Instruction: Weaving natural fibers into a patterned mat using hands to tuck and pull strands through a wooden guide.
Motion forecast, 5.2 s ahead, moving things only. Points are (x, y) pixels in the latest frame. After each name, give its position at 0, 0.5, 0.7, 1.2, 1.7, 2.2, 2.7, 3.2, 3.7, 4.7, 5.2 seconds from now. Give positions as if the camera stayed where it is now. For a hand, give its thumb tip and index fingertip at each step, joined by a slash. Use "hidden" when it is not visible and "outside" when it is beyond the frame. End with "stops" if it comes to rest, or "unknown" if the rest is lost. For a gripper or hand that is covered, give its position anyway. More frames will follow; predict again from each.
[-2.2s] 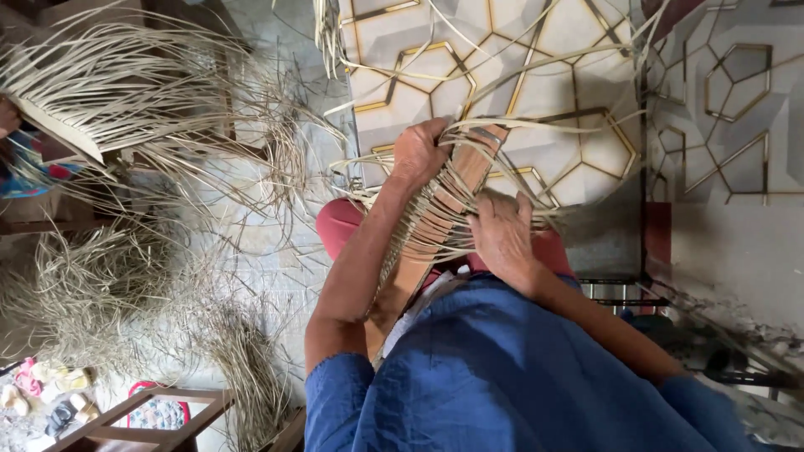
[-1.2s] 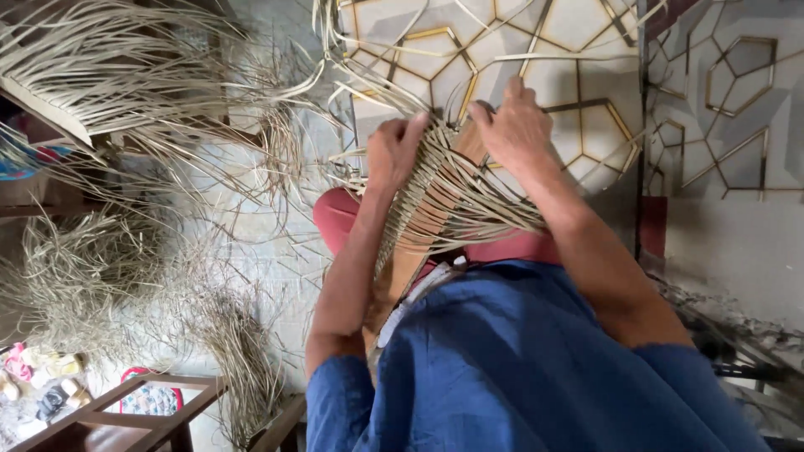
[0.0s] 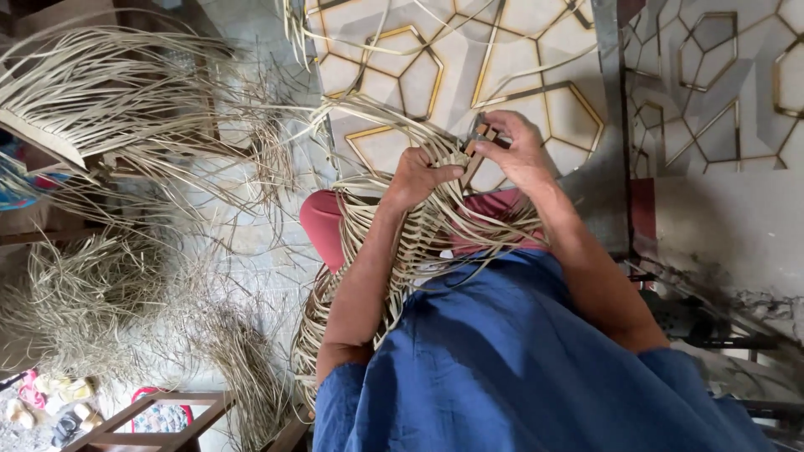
woven fiber mat with loose strands: (412, 239) (394, 226) (382, 229) (373, 219) (384, 251) (405, 239) (411, 234) (410, 223) stops
long wooden guide with metal clamp: (435, 234) (412, 239) (400, 247) (391, 244) (409, 238) (432, 224) (434, 225) (434, 225) (429, 224) stops
left hand: (471, 173)/(431, 185) (431, 173)/(412, 177) (424, 182)/(419, 163) (400, 173)/(384, 177) (436, 177)/(398, 197) (468, 177)/(429, 186) (467, 158)/(432, 172) (415, 38)/(398, 55) (402, 85)/(372, 63) (462, 97)/(448, 116) (452, 146)/(447, 146)
right hand: (471, 145)/(489, 116) (447, 142)/(470, 115) (470, 152)/(442, 116) (450, 168)/(459, 132) (435, 147)/(435, 107) (466, 156)/(467, 137) (462, 161)/(455, 137) (453, 163)/(459, 150) (446, 159)/(453, 141) (448, 157)/(454, 141) (450, 155)/(456, 149)

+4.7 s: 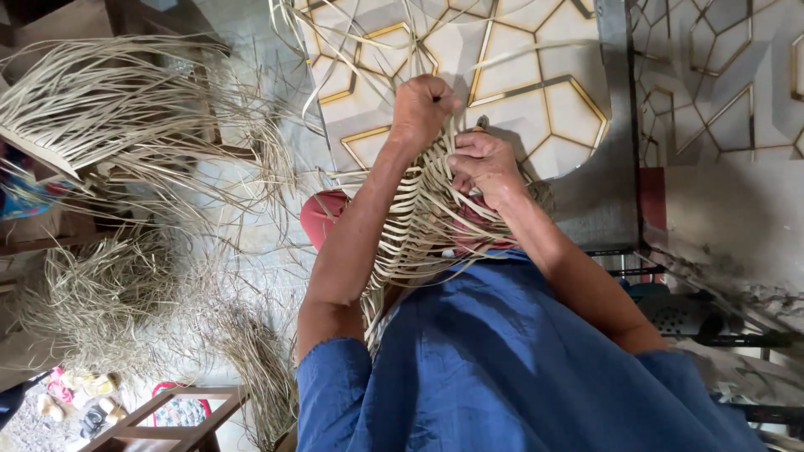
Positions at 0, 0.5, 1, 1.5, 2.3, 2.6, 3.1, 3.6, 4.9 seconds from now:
woven fiber mat with loose strands: (412, 223) (407, 227) (408, 224) (415, 239) (406, 224) (395, 222) (403, 216) (409, 223) (416, 216)
long wooden guide with metal clamp: (430, 231) (425, 233) (429, 234) (425, 239) (418, 243) (412, 243) (410, 241) (418, 240) (379, 240)
left hand: (458, 98)/(444, 118) (448, 150)/(443, 151) (444, 151)/(441, 142) (456, 174)/(458, 167) (409, 160)/(419, 147) (255, 187)/(254, 181) (416, 138)/(411, 155) (444, 151)/(418, 160) (444, 152)/(423, 162)
right hand: (446, 160)/(452, 143) (448, 158)/(454, 151) (457, 158)/(454, 153) (451, 152)/(455, 151) (451, 150)/(452, 151) (450, 150)/(453, 151) (452, 148)/(452, 149) (458, 149)/(454, 146) (462, 169)/(460, 170)

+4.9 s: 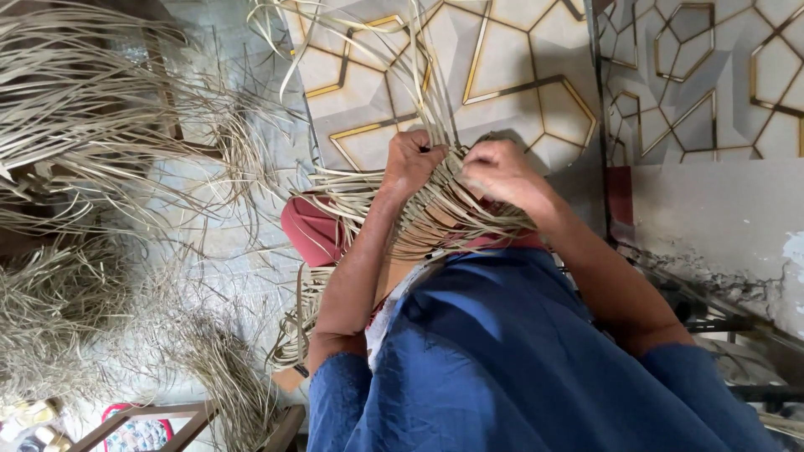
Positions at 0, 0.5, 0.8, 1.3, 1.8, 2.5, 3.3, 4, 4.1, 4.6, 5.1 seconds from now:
woven fiber mat with loose strands: (415, 216) (413, 216) (412, 213) (409, 209) (399, 213) (397, 213) (396, 214) stops
left hand: (442, 149)/(422, 159) (444, 148)/(426, 158) (442, 144)/(423, 152) (447, 144)/(430, 151) (426, 151)/(425, 149) (421, 150)/(423, 149) (424, 147)/(419, 156) (424, 147)/(425, 148) (423, 146)/(425, 148) (418, 156)/(407, 155) (420, 145)/(415, 157)
right hand: (463, 167)/(460, 168) (461, 128)/(452, 116) unknown

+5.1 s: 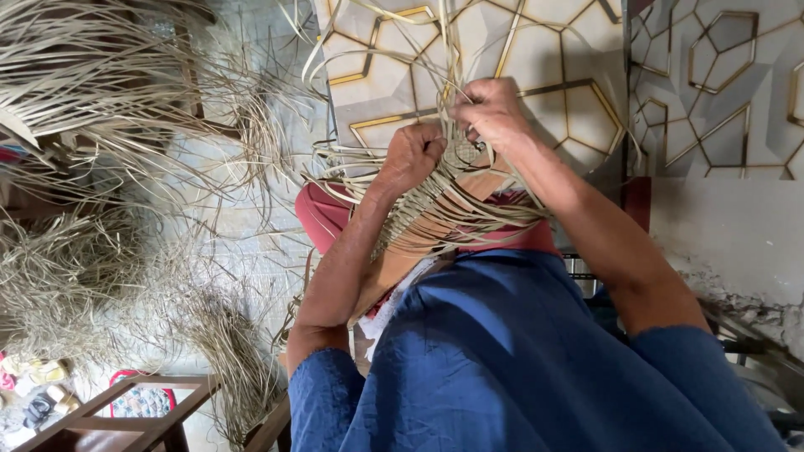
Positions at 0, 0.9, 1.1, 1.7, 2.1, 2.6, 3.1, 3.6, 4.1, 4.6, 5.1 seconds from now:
left hand: (442, 142)/(436, 153) (451, 138)/(446, 148) (446, 140)/(438, 148) (452, 145)/(435, 150) (449, 137)/(436, 147) (444, 134)/(429, 150) (458, 137)/(440, 144) (458, 136)/(450, 142) (442, 88)/(447, 97) (382, 51)/(384, 51) (472, 98)/(455, 117)
right hand: (450, 116)/(454, 113) (457, 165)/(470, 163) (451, 157)/(458, 168) (465, 110)/(462, 109) (457, 125)/(466, 126) (448, 155)/(476, 160) (662, 85)/(649, 89) (486, 134)/(474, 121) (456, 144)/(459, 135) (458, 141)/(458, 137) (456, 144)/(461, 143)

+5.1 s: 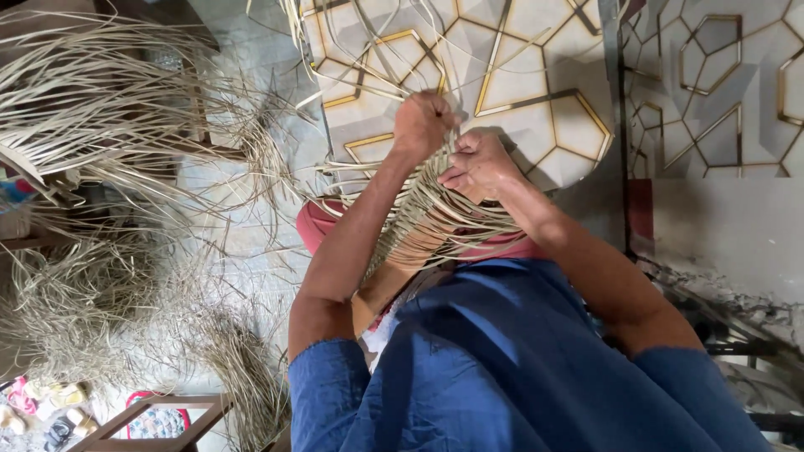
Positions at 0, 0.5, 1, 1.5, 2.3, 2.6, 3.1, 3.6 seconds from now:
woven fiber mat with loose strands: (404, 218) (398, 225) (397, 226) (396, 229) (393, 235) (395, 230) (394, 229) (402, 224)
left hand: (459, 112)/(442, 132) (460, 141)/(454, 149) (439, 146)/(437, 143) (443, 148)/(444, 145) (444, 169)/(442, 172) (407, 147)/(407, 141) (254, 150)/(208, 165) (448, 150)/(425, 159)

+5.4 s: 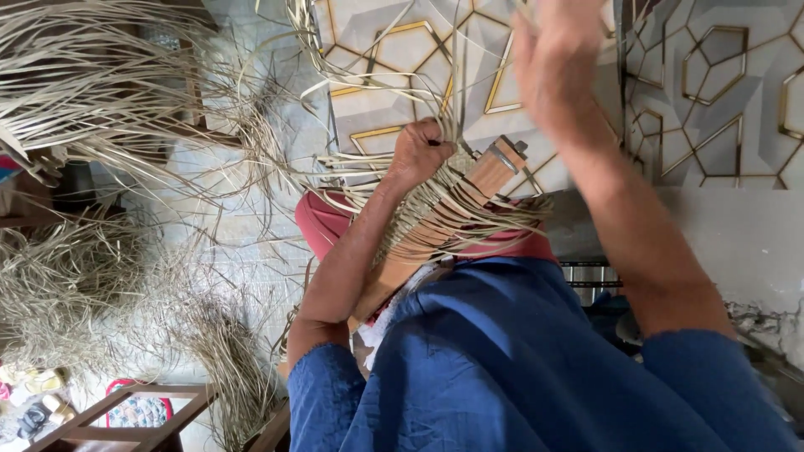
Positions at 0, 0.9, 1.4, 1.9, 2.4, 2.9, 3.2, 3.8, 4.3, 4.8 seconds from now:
left hand: (454, 149)/(438, 154) (444, 144)/(443, 141) (446, 148)/(441, 155) (437, 153)/(439, 161) (444, 148)/(443, 154) (447, 145)/(450, 146) (449, 152)/(444, 152) (443, 144)/(441, 150) (447, 143)/(439, 156) (455, 146)/(436, 152)
right hand: (517, 2)/outside (454, 144)/(458, 131) (458, 133)/(470, 115) (449, 156)/(451, 149) (464, 154)/(464, 168) (461, 151)/(458, 148) (461, 121)/(462, 119) (444, 121)/(450, 116) (447, 162)/(458, 161) unknown

